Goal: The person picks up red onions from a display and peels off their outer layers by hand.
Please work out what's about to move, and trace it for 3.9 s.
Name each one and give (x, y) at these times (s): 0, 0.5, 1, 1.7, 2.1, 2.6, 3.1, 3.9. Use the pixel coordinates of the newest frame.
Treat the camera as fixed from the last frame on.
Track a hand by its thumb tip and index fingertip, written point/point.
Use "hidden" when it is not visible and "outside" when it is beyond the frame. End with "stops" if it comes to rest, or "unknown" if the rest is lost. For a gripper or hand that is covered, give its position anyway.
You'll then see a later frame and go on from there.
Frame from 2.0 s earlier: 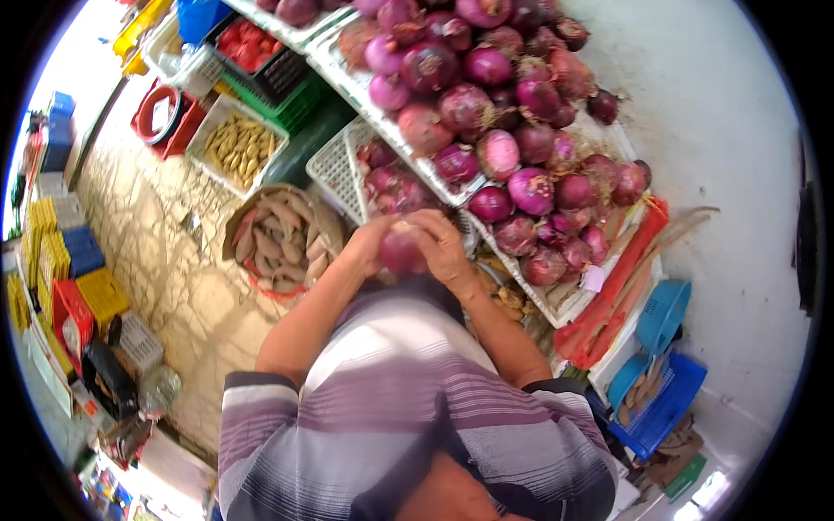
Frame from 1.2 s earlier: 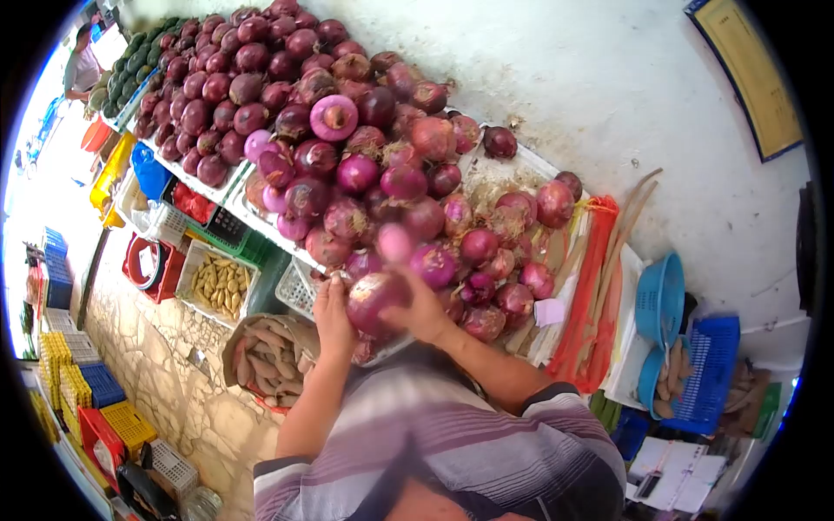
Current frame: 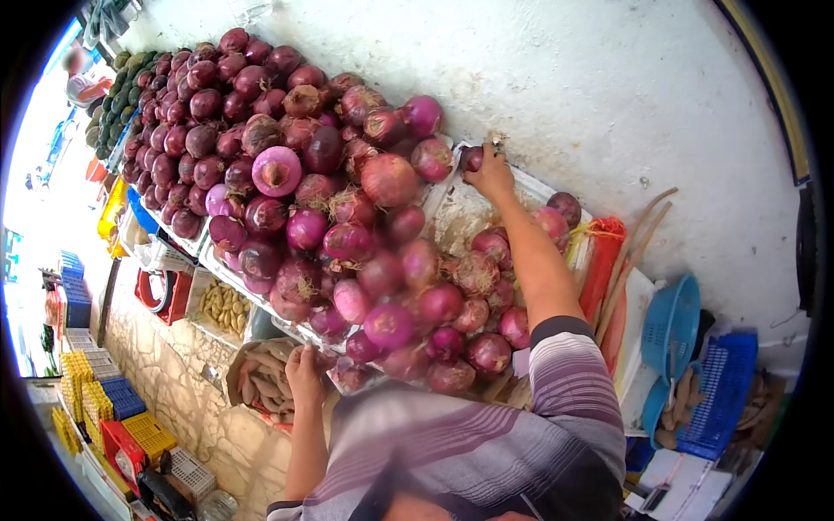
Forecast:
dark red onion: (473, 159) (465, 201) (368, 254) (339, 159) (341, 171) stops
large pinkish-red onion: (549, 227) (549, 227) (549, 227) (543, 231) (542, 233) (527, 245) (441, 268) (301, 352)
left hand: (305, 345)/(313, 350) (360, 327)/(366, 315) (382, 268)/(338, 230) (352, 170)/(339, 144) (368, 219)/(354, 201) (535, 290)/(511, 221) (423, 285)/(411, 255) (255, 375)/(270, 355)
right hand: (467, 176)/(488, 146) (489, 186)/(463, 178) (390, 243)/(383, 234) (551, 240)/(577, 232) (555, 225)/(564, 220) (562, 243)/(536, 222) (452, 295)/(473, 248) (290, 404)/(275, 351)

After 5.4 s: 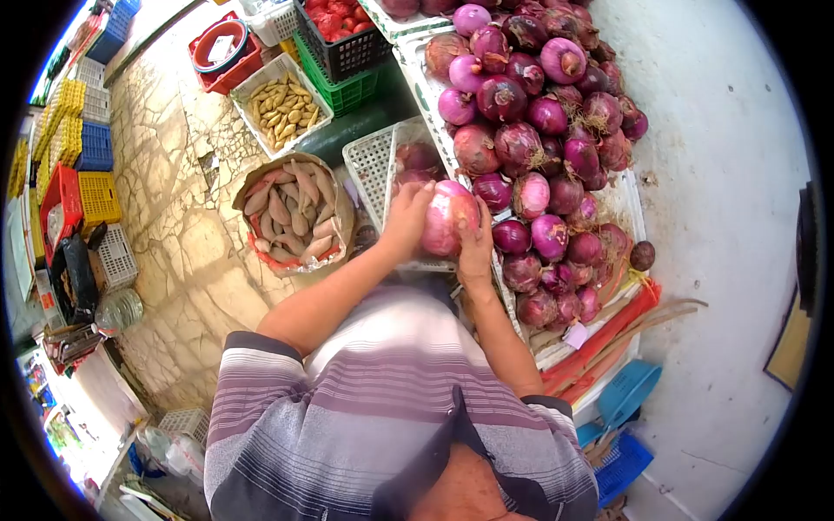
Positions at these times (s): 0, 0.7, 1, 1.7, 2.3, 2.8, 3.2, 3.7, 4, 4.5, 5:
large pinkish-red onion: (447, 219) (466, 223) (474, 228) (467, 221) (462, 222) (457, 224) (451, 223) (455, 219) (451, 216) (441, 205) (434, 201)
left hand: (426, 187)/(429, 193) (420, 187)/(423, 197) (437, 197)/(433, 198) (443, 211)/(454, 205) (444, 203)/(451, 203) (453, 220)/(457, 197) (444, 211)/(447, 196) (452, 209)/(450, 193) (451, 209)/(443, 192) (439, 202)/(424, 186) (418, 184)/(429, 183)
right hand: (460, 219)/(475, 198) (507, 219)/(461, 201) (513, 224)/(475, 207) (488, 228)/(496, 198) (461, 240)/(494, 200) (457, 242)/(484, 197) (463, 242)/(480, 209) (477, 230)/(490, 231) (474, 230)/(483, 233) (457, 232)/(464, 235) (461, 250)/(464, 248)

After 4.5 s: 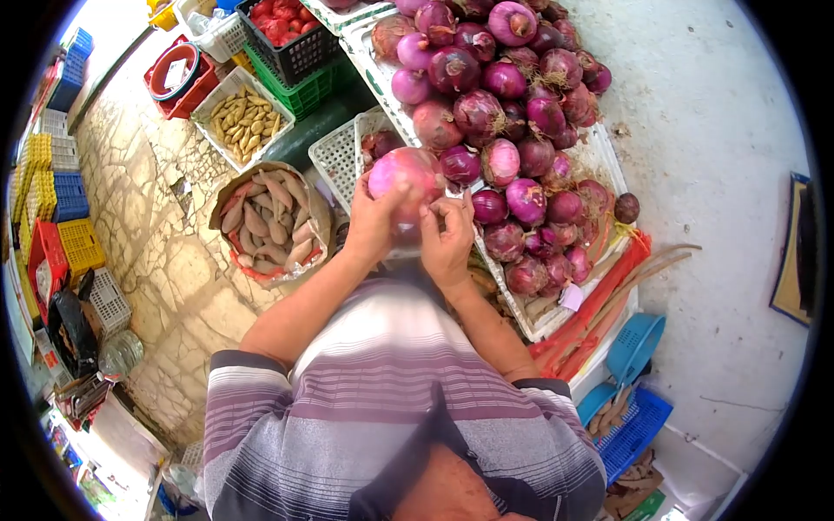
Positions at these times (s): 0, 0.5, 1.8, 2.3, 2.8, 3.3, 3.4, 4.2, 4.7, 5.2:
large pinkish-red onion: (407, 185) (399, 182) (409, 197) (408, 203) (410, 208) (408, 206) (409, 205) (407, 200) (402, 200) (399, 200)
left hand: (403, 182)/(387, 169) (379, 167)/(392, 165) (389, 181)/(406, 175) (385, 186)/(405, 183) (390, 192)/(403, 187) (385, 189)/(398, 185) (387, 189)/(400, 184) (387, 187)/(400, 178) (377, 187)/(394, 179) (364, 184)/(395, 176)
right hand: (427, 209)/(434, 210) (434, 227)/(438, 225) (445, 194)/(443, 184) (442, 200)/(443, 190) (443, 201)/(445, 195) (447, 197)/(448, 189) (444, 196)/(447, 189) (446, 204)/(447, 199) (457, 196)/(460, 191) (472, 205)/(472, 203)

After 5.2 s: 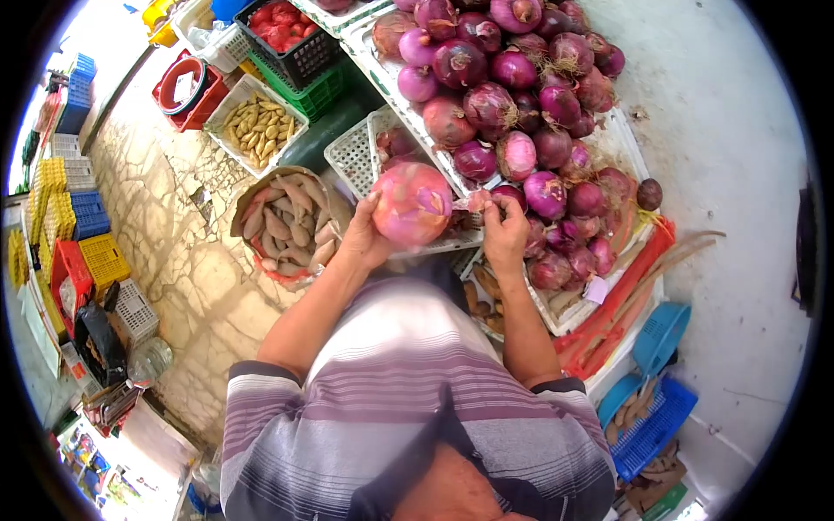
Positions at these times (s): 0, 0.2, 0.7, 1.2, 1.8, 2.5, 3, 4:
large pinkish-red onion: (412, 204) (410, 204) (402, 209) (420, 211) (417, 208) (420, 212) (422, 210) (429, 231)
left hand: (374, 191)/(407, 179) (371, 191)/(407, 175) (362, 186)/(409, 178) (396, 203)/(412, 183) (385, 201)/(409, 183) (391, 196)/(418, 187) (400, 194)/(416, 179) (405, 197)/(431, 204)
right hand: (488, 203)/(489, 201) (489, 208)/(489, 209) (466, 221)/(469, 221) (454, 219)/(465, 209) (488, 206)/(478, 205) (455, 207)/(459, 179) (453, 202)/(448, 178) (449, 204)/(449, 198)

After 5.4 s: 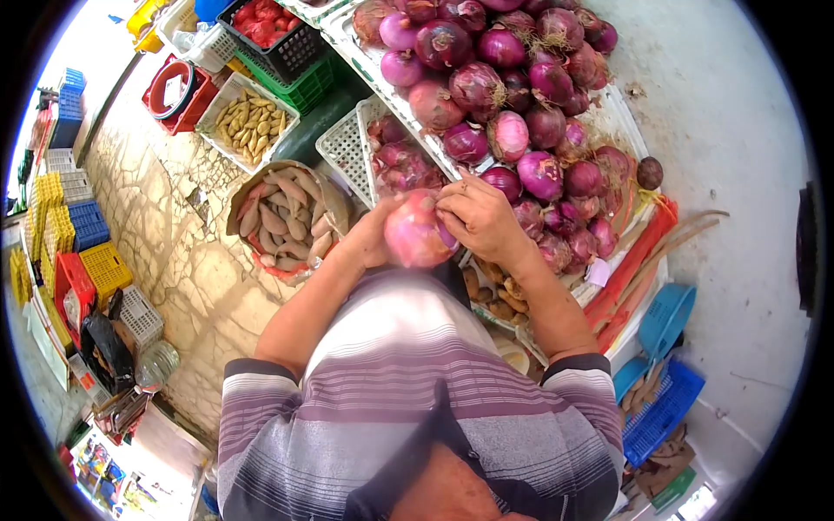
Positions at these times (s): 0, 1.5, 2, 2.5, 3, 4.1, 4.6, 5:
large pinkish-red onion: (421, 229) (422, 206) (423, 219) (423, 220) (419, 222) (417, 215) (424, 212) (422, 204)
left hand: (402, 192)/(428, 199) (391, 201)/(419, 185) (411, 218)/(416, 187) (423, 221)/(413, 184) (412, 224)/(409, 188) (408, 220)/(409, 185) (424, 212)/(412, 179) (419, 212)/(403, 172)
right hand: (446, 215)/(446, 207) (460, 212)/(448, 190) (456, 216)/(447, 190) (455, 202)/(439, 188) (440, 210)/(439, 197) (436, 219)/(437, 197) (428, 226)/(451, 198) (437, 210)/(440, 191)

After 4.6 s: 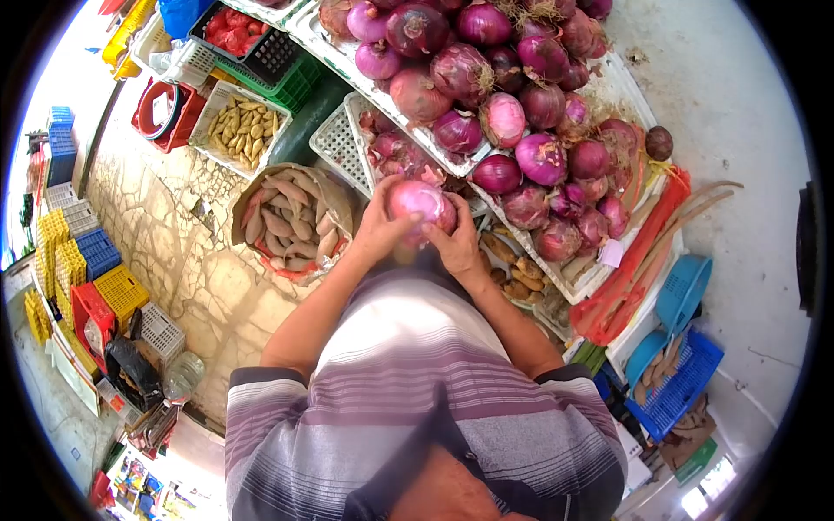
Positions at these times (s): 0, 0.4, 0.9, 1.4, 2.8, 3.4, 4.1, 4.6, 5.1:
left hand: (419, 214)/(403, 179) (413, 215)/(394, 171) (412, 216)/(387, 169) (413, 214)/(392, 171) (418, 230)/(397, 181) (416, 215)/(390, 181) (406, 215)/(385, 183) (382, 203)/(388, 181) (398, 204)/(389, 182)
right hand: (425, 227)/(447, 194) (432, 209)/(436, 186) (427, 202)/(416, 185) (431, 191)/(421, 174) (427, 201)/(429, 177) (433, 200)/(436, 179) (437, 194)/(430, 188) (441, 193)/(430, 195) (426, 223)/(434, 181)

